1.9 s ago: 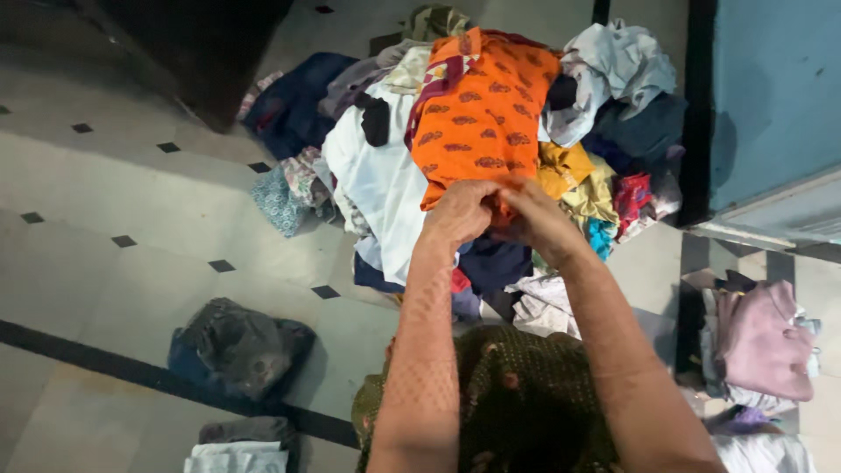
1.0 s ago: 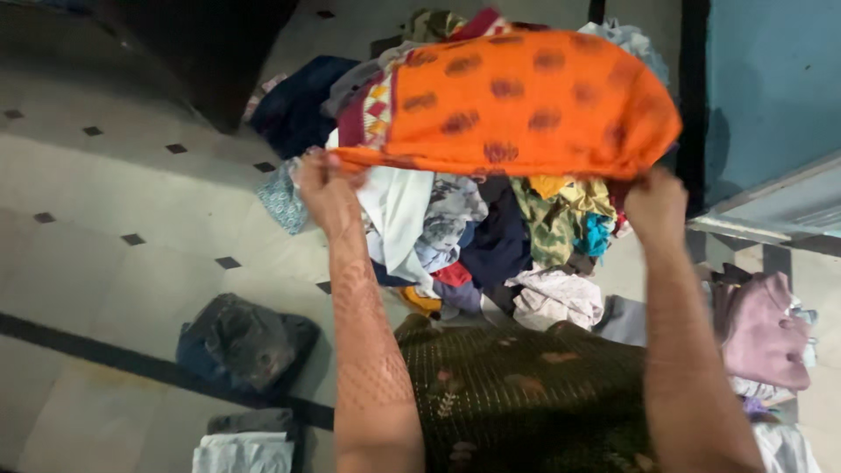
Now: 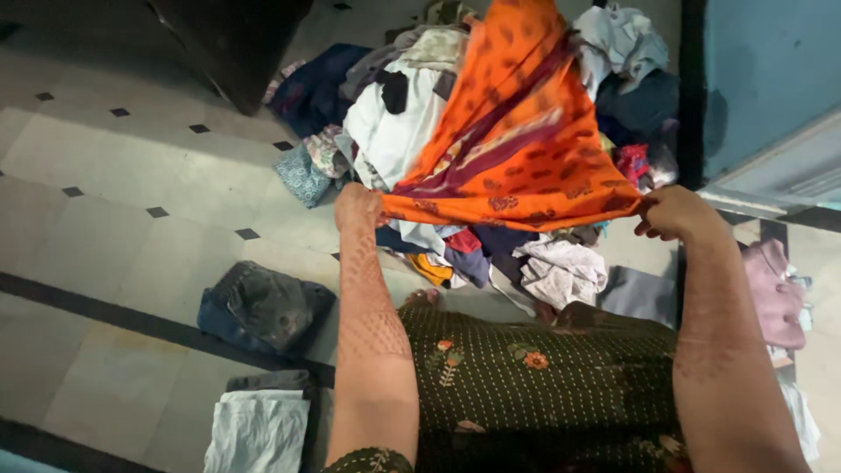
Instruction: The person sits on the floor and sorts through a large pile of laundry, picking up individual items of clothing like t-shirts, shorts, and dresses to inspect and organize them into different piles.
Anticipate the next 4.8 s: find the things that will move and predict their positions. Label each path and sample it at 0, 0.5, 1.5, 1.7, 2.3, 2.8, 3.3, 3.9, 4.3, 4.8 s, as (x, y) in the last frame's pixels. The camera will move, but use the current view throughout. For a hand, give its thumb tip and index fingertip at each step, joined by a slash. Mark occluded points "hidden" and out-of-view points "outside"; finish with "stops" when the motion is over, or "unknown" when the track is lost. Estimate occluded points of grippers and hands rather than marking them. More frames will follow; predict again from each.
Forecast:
orange printed garment: (515, 145) (526, 157) (510, 123) (513, 111) (497, 166) (489, 183) (496, 175) (506, 173) (504, 135) (519, 51)
left hand: (379, 193)/(380, 207) (404, 181)/(404, 186) (355, 175)/(359, 178) (339, 160)/(343, 163) (232, 194)/(237, 190) (271, 165)/(277, 163) (348, 145)/(351, 149) (431, 201)/(432, 200) (428, 81)/(430, 67) (444, 20)/outside
right hand: (647, 221)/(637, 220) (648, 220)/(626, 215) (666, 201)/(650, 183) (683, 179)/(670, 159) (627, 243)/(605, 235) (650, 237)/(635, 228) (636, 196)/(628, 195) (602, 199)/(605, 211) (626, 89)/(617, 102) (616, 57)/(653, 9)

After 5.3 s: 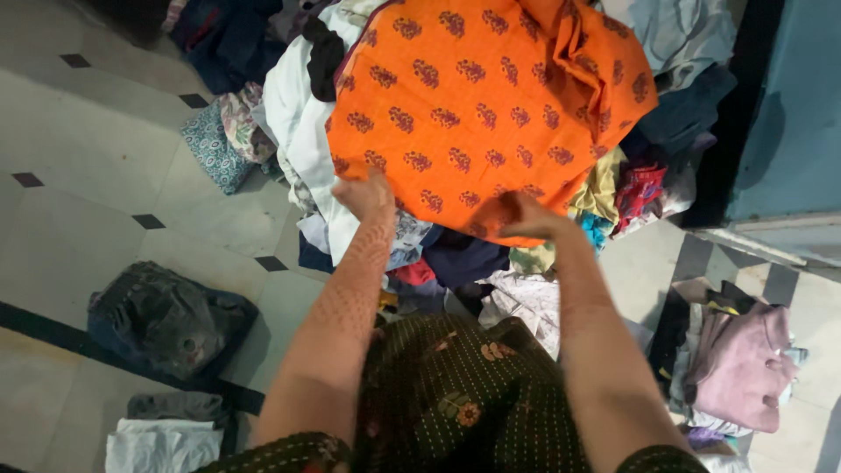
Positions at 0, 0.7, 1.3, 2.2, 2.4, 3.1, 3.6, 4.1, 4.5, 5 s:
orange printed garment: (486, 112) (471, 104) (415, 177) (419, 226) (420, 220) (432, 174) (466, 38) (446, 53) (423, 122) (431, 134)
left hand: (375, 166)/(344, 172) (365, 152)/(370, 145) (224, 128)/(230, 118) (229, 129)/(238, 132) (225, 131)/(236, 145) (240, 73)/(274, 70) outside (305, 14)/(322, 14) (322, 178)/(331, 174) (403, 148)/(380, 111)
right hand: (497, 236)/(511, 195) (494, 208)/(492, 185) (605, 137)/(582, 98) (657, 165)/(645, 140) (633, 176)/(619, 162) (659, 56)/(647, 55) outside (645, 37)/(645, 18) (553, 199)/(553, 185) (513, 139)/(523, 117)

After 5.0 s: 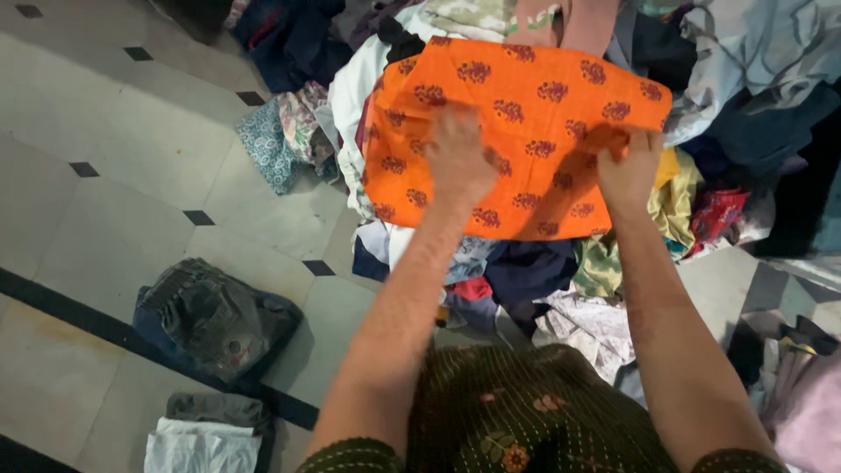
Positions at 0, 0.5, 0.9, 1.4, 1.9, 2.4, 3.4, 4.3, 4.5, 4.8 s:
orange printed garment: (515, 138) (514, 133) (506, 138) (531, 168) (580, 208) (587, 232) (575, 218) (607, 223) (603, 219) (607, 207)
left hand: (485, 152)/(464, 111) (509, 174)/(499, 124) (513, 178)/(501, 130) (502, 180)/(494, 173) (499, 191)/(545, 194) (519, 178)/(565, 176) (497, 151)/(468, 103) (542, 193)/(533, 170) (543, 181)/(544, 160) (537, 180)/(542, 158)
right hand: (606, 149)/(621, 126) (540, 84)/(559, 52) (532, 103)/(549, 94) (575, 109)/(557, 128) (695, 160)/(637, 154) (725, 168)/(674, 156) (715, 184)/(717, 152) (733, 188)/(752, 173) (733, 187)/(744, 171) (766, 182)/(764, 158)

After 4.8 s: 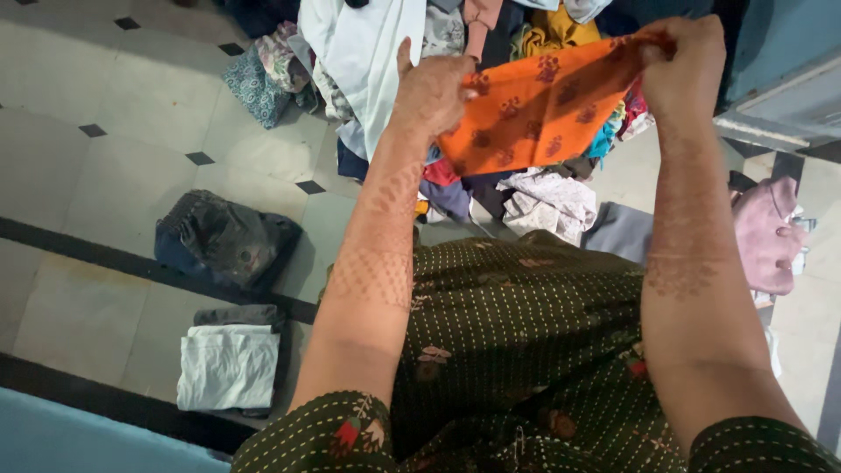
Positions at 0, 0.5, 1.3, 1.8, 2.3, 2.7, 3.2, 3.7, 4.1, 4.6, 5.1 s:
orange printed garment: (532, 108) (586, 75) (526, 115) (316, 265) (324, 307) (587, 324) (730, 448) (668, 469) outside hidden hidden
left hand: (469, 94)/(469, 72) (501, 74)/(514, 59) (533, 93)/(513, 91) (348, 243)/(370, 235) (320, 313)/(332, 297) (451, 258)/(458, 236) (660, 379)/(659, 344) (625, 394)/(621, 378) (719, 400)/(708, 383) (587, 240)/(586, 230) (537, 180)/(538, 178)
right hand: (656, 59)/(648, 37) (714, 1)/outside (541, 114)/(531, 88) (387, 191)/(374, 172) (388, 246)/(377, 235) (589, 325)/(589, 306) outside outside (638, 371)/(638, 363) (646, 210)/(632, 198) (524, 192)/(518, 180)

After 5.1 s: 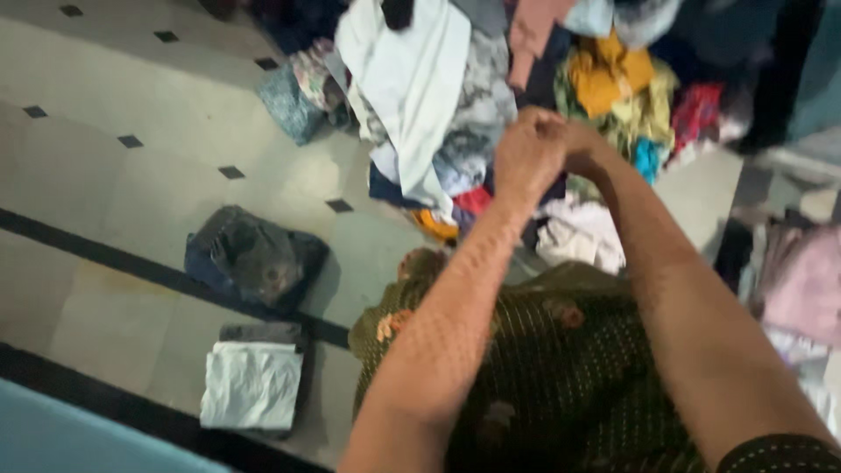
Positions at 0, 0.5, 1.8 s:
salmon pink garment: (536, 32) outside (557, 215)
left hand: (557, 122)/(558, 121) (563, 82)/(565, 77) (584, 184)/(617, 143)
right hand: (542, 147)/(536, 135) (499, 48)/(498, 41) (556, 168)/(543, 162)

